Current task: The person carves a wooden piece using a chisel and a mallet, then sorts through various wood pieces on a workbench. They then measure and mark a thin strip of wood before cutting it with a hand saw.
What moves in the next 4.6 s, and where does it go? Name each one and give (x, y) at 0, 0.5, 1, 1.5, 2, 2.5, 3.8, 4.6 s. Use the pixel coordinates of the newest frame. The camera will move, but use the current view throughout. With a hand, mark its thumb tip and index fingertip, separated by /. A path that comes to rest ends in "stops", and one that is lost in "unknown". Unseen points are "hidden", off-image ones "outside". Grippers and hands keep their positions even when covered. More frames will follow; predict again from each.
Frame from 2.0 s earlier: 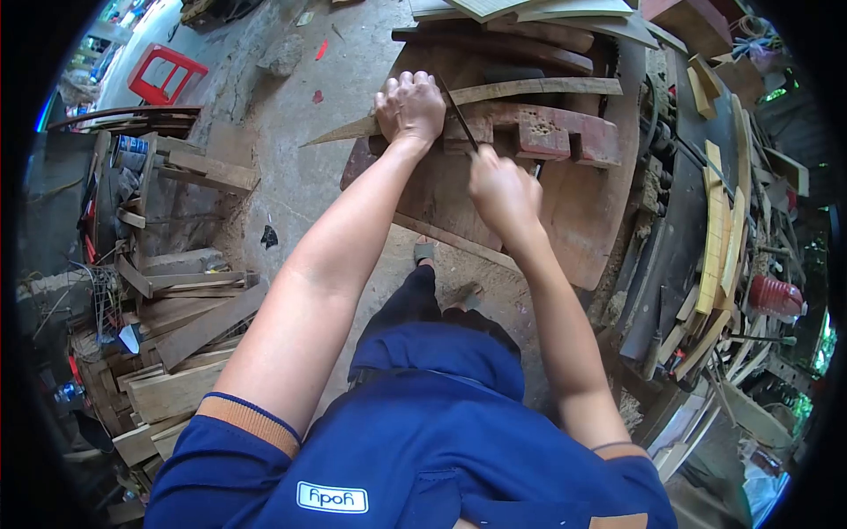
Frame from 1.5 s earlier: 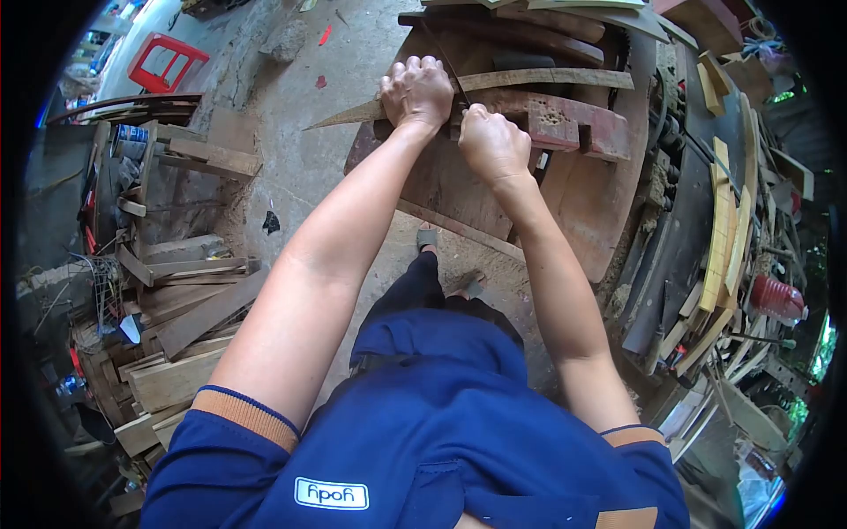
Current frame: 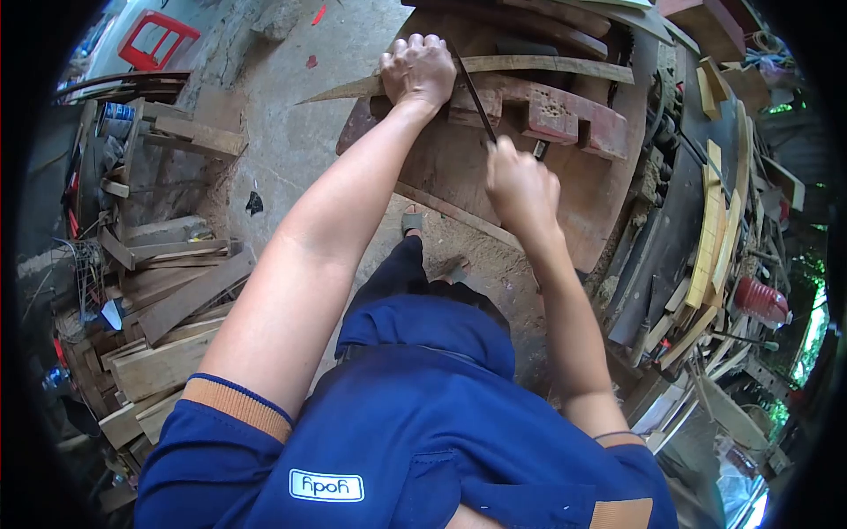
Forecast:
hand saw with thin dark blade: (479, 108) (464, 70) (462, 71) (476, 104) (481, 120) (474, 95) (466, 79) (467, 80)
right hand: (497, 158)/(502, 159) (480, 115)/(483, 117) (479, 121)/(486, 125) (490, 153)/(497, 157) (494, 172)/(504, 182) (485, 138)/(494, 144) (483, 124)/(489, 129) (483, 127)/(487, 132)

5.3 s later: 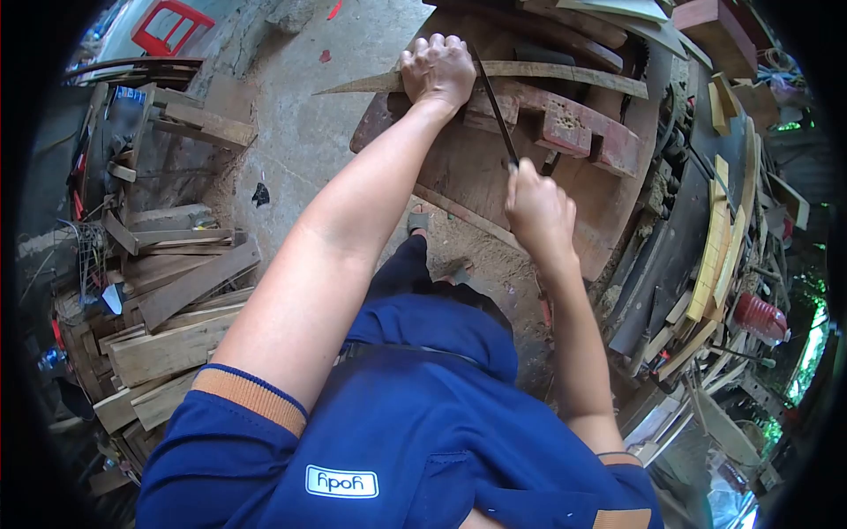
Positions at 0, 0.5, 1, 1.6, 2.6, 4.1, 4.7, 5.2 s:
hand saw with thin dark blade: (502, 124) (488, 86) (479, 66) (499, 125) (482, 74) (497, 115) (483, 75) (494, 100)
right hand: (515, 177)/(521, 183) (500, 128)/(504, 137) (494, 116)/(499, 125) (510, 179)/(517, 186) (491, 115)/(500, 121) (507, 163)/(515, 166) (499, 117)/(504, 124) (506, 145)/(511, 152)

